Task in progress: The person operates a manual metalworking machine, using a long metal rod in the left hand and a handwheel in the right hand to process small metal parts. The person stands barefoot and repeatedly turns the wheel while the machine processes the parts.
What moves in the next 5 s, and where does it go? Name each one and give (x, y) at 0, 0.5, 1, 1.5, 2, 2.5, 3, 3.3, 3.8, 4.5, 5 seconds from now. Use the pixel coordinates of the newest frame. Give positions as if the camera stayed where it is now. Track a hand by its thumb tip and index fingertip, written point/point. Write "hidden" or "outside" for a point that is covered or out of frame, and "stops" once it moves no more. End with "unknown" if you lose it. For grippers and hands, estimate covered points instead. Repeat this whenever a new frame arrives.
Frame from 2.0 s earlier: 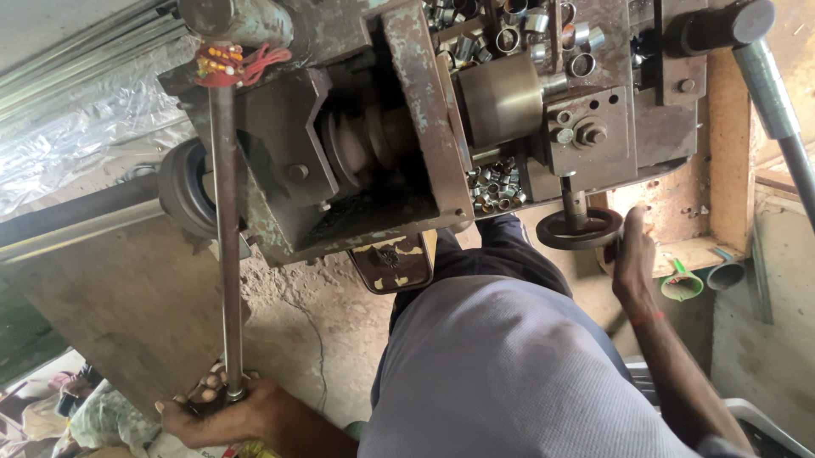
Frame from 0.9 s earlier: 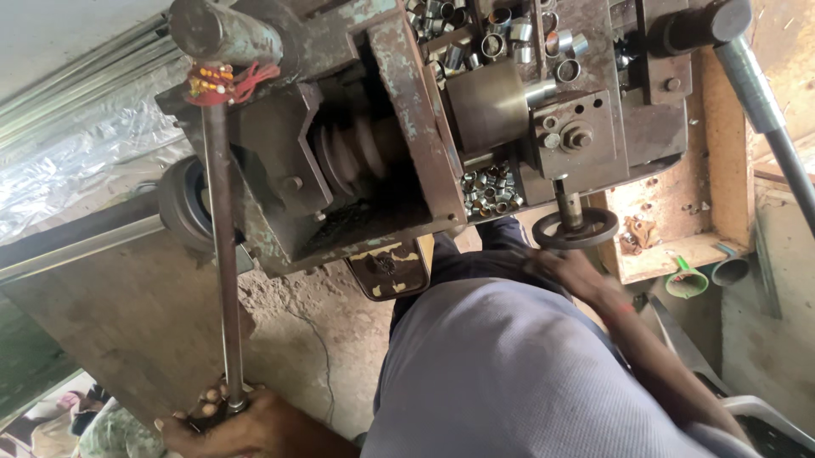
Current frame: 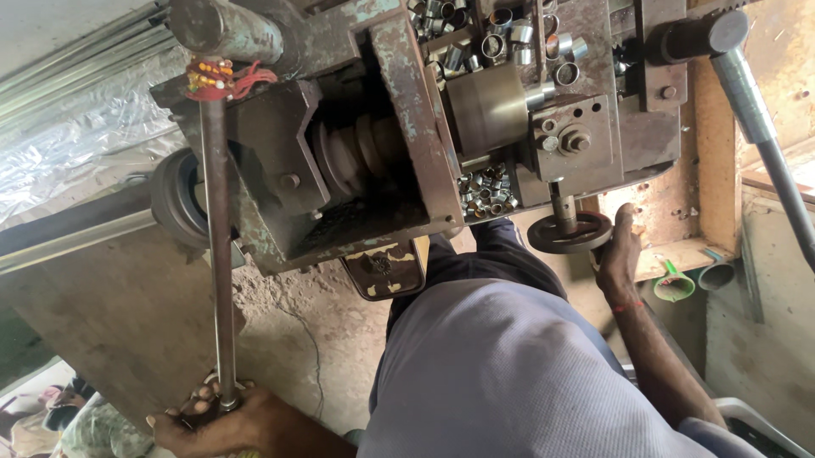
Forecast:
left hand: (197, 408)/(166, 415) (198, 413)/(167, 420) (198, 410)/(171, 424) (156, 415)/(175, 410) (151, 418)/(184, 412) (152, 420)/(179, 415) (151, 420)/(175, 415) (161, 425)/(175, 412) (149, 422)/(182, 413) stops
right hand: (633, 208)/(587, 222) (560, 247)/(550, 255) (544, 260)/(538, 251) (563, 257)/(553, 257) (606, 225)/(575, 238) (636, 205)/(585, 217) (548, 240)/(546, 236) (553, 261)/(548, 259) (555, 252)/(550, 254) (637, 211)/(588, 218) (639, 203)/(587, 216)

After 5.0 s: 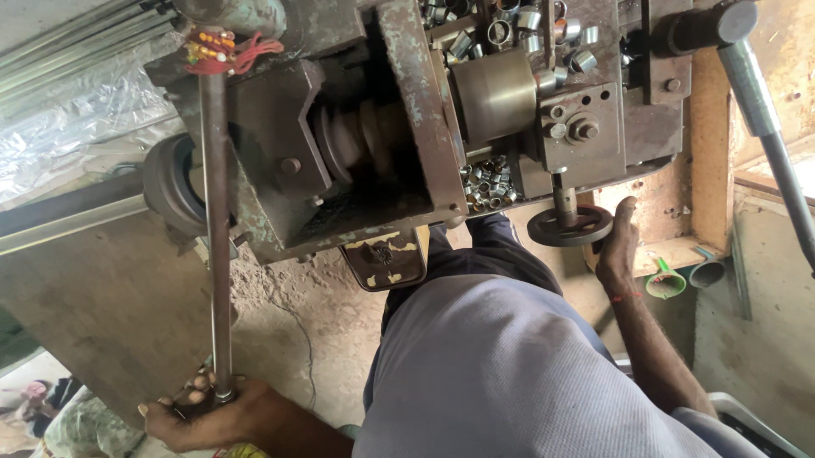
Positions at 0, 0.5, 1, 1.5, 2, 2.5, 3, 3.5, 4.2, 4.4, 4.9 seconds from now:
left hand: (139, 418)/(167, 403) (141, 413)/(168, 406) (216, 379)/(173, 403) (147, 427)/(159, 402) (196, 382)/(164, 395) (137, 413)/(165, 403) (154, 402)/(163, 399) (202, 382)/(181, 399) (137, 413)/(164, 400) stops
right hand: (636, 198)/(583, 211) (558, 229)/(551, 220) (566, 233)/(558, 228) (577, 229)/(570, 217) (629, 206)/(578, 213) (637, 202)/(582, 213) (541, 234)/(539, 234) (567, 239)/(555, 225) (550, 242)/(544, 250) (619, 212)/(580, 220) (637, 198)/(584, 210)

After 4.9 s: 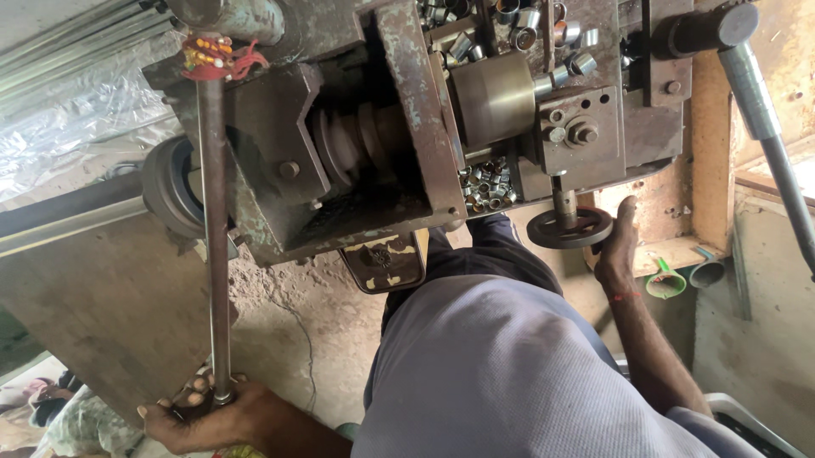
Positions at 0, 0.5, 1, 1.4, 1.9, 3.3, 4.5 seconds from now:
left hand: (140, 415)/(166, 403) (136, 416)/(162, 402) (199, 378)/(160, 409) (191, 400)/(150, 407) (180, 398)/(142, 409) (198, 392)/(160, 414) (184, 398)/(152, 410)
right hand: (635, 198)/(581, 209) (558, 221)/(552, 221) (563, 236)/(552, 225) (576, 243)/(569, 231) (624, 210)/(581, 216) (562, 237)/(553, 227) (628, 206)/(578, 218)

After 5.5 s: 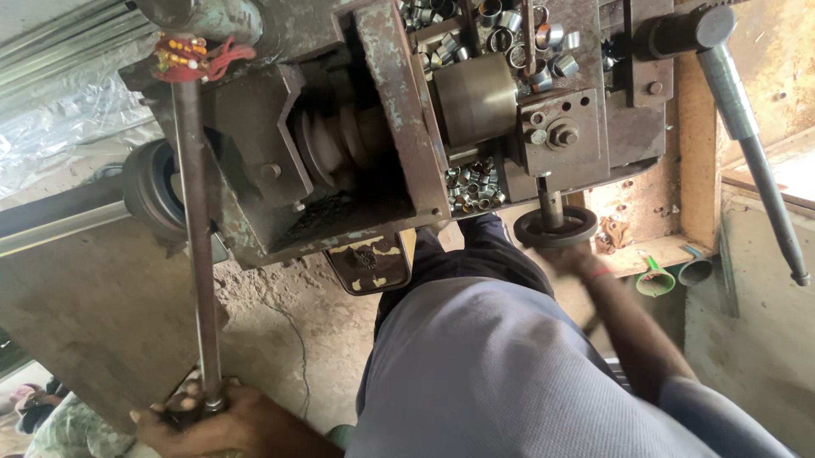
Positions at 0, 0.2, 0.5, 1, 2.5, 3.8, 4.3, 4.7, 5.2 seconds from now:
left hand: (179, 410)/(152, 418) (182, 392)/(151, 419) (178, 407)/(137, 418) (183, 401)/(148, 410) (185, 383)/(149, 420) (166, 407)/(138, 412) (170, 414)/(141, 418) (173, 393)/(150, 399) (175, 421)/(138, 424)
right hand: (532, 242)/(527, 242) (555, 233)/(548, 225) (573, 249)/(563, 242) (615, 212)/(573, 215) (542, 239)/(534, 234) (559, 233)/(551, 223) (624, 212)/(576, 221) (631, 208)/(575, 218) (539, 243)/(534, 242)

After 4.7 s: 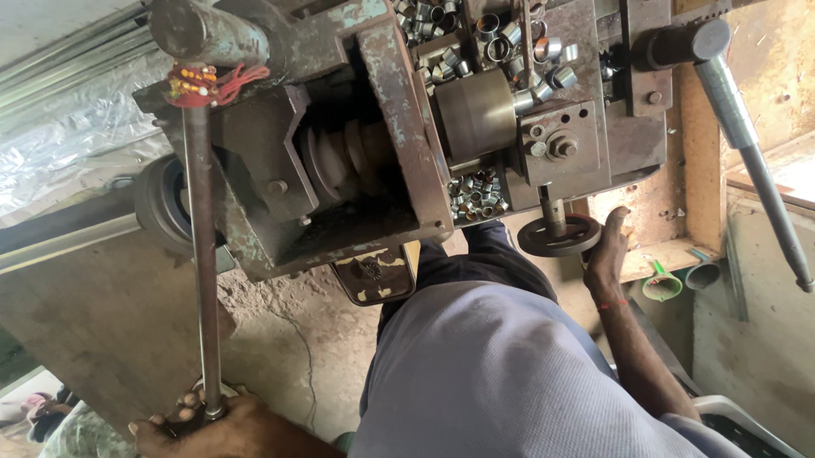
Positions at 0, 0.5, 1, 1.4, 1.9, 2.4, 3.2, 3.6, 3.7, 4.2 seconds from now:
left hand: (175, 398)/(152, 403) (176, 425)/(140, 429) (184, 409)/(153, 428) (175, 428)/(136, 433) (178, 429)/(139, 429) (184, 420)/(145, 426) (170, 419)/(138, 425) (175, 428)/(138, 435) (169, 426)/(136, 432) (176, 425)/(131, 431)
right hand: (628, 209)/(574, 219) (538, 244)/(533, 243) (545, 242)/(542, 232) (551, 256)/(555, 239) (594, 225)/(564, 228) (623, 205)/(569, 217) (538, 263)/(529, 263) (529, 247)/(524, 239) (534, 261)/(529, 261) (576, 236)/(552, 244)

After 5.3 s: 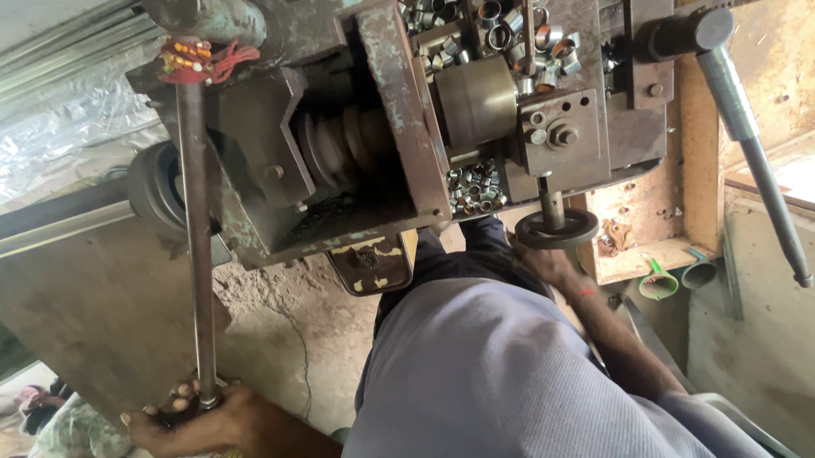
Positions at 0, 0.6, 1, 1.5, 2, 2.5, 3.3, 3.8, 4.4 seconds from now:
right hand: (525, 240)/(525, 237) (555, 237)/(545, 231) (565, 242)/(561, 229) (616, 212)/(573, 218) (626, 203)/(571, 215) (532, 241)/(528, 242) (531, 257)/(524, 245) (559, 241)/(545, 252) (621, 203)/(569, 215)

